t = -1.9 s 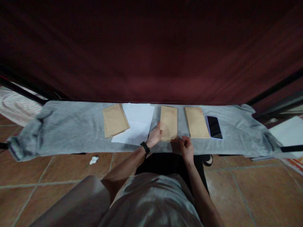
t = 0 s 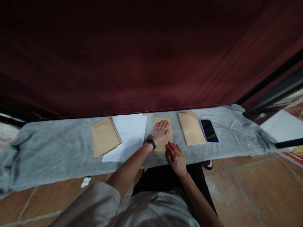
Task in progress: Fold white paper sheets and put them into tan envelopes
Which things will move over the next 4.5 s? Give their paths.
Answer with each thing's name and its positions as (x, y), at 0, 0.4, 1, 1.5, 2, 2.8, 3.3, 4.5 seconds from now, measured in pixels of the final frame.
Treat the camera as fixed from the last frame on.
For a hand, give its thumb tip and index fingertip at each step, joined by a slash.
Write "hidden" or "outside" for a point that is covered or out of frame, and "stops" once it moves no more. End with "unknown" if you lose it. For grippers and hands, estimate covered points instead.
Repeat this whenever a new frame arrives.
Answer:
left hand: (168, 131)/(169, 123) (168, 139)/(170, 131) (168, 158)/(170, 147) (170, 165)/(170, 153) (171, 165)/(171, 151) (171, 166)/(170, 150) (171, 166)/(171, 150) (171, 127)/(170, 120)
right hand: (168, 153)/(165, 145) (169, 153)/(166, 147) (173, 155)/(168, 150) (164, 146)/(161, 139) (162, 132)/(164, 124) (161, 129)/(165, 121) (164, 132)/(166, 124) (169, 149)/(168, 139)

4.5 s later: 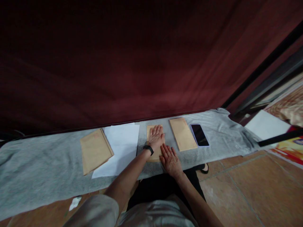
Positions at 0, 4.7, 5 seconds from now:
left hand: (163, 135)/(162, 127) (158, 160)/(160, 150) (157, 160)/(160, 150)

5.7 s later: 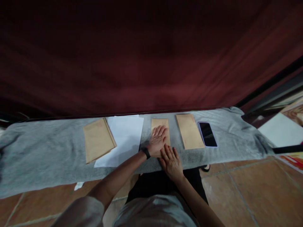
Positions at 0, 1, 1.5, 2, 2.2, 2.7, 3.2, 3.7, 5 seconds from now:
left hand: (166, 138)/(167, 130) (162, 155)/(166, 146) (161, 169)/(162, 154) (158, 170)/(158, 155) (157, 168)/(156, 155) (166, 141)/(169, 134) (161, 158)/(162, 148) (156, 153)/(161, 149) (155, 152)/(150, 140)
right hand: (160, 159)/(160, 148) (164, 158)/(164, 148) (167, 159)/(167, 148) (165, 163)/(167, 151) (166, 163)/(168, 151) (166, 162)/(168, 150) (169, 158)/(167, 151) (165, 157)/(163, 150) (164, 159)/(164, 151)

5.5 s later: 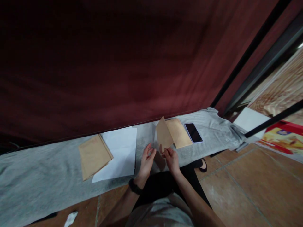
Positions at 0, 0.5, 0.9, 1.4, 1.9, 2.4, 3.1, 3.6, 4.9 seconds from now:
tan envelope: (164, 135) (158, 142) stops
left hand: (155, 150)/(152, 145) (158, 155)/(151, 147) (153, 157)/(152, 150) (163, 139)/(163, 132) (163, 140)/(165, 134) (165, 160)/(167, 151) (165, 171)/(167, 161) (166, 173)/(167, 160) (162, 147)/(161, 138)
right hand: (164, 149)/(162, 153) (160, 157)/(159, 162) (162, 165)/(159, 156) (161, 166)/(160, 155) (163, 165)/(160, 156) (169, 163)/(165, 160) (157, 148)/(159, 139) (161, 152)/(162, 143) (167, 169)/(165, 158)

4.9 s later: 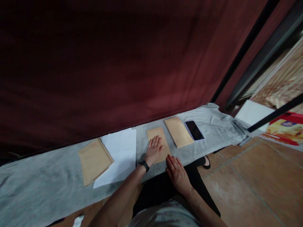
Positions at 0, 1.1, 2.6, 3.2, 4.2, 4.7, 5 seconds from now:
left hand: (162, 147)/(161, 139) (167, 151)/(167, 142) (158, 161)/(156, 157) (159, 158)/(157, 160) (172, 157)/(170, 148) (168, 143)/(168, 136) (168, 144)/(167, 136)
right hand: (168, 170)/(166, 159) (170, 170)/(167, 159) (171, 154)/(174, 155) (171, 162)/(168, 155) (168, 168)/(165, 158) stops

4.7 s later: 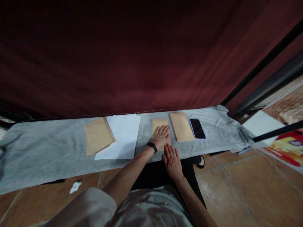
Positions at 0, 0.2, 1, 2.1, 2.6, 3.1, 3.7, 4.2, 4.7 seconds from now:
tan envelope: (161, 134) (161, 134) (160, 135) (161, 132) (164, 131) (178, 125) (185, 127) (183, 126) (182, 126)
left hand: (169, 135)/(170, 129) (169, 135)/(169, 128) (159, 151)/(164, 144) (160, 145)/(158, 144) (165, 149)/(162, 148) (176, 145)/(173, 144) (168, 146)/(166, 146) (167, 147)/(166, 147) (164, 148)/(165, 149)
right hand: (164, 156)/(164, 146) (165, 156)/(165, 146) (166, 153)/(165, 147) (174, 146)/(173, 141) (175, 143)/(173, 147) unknown

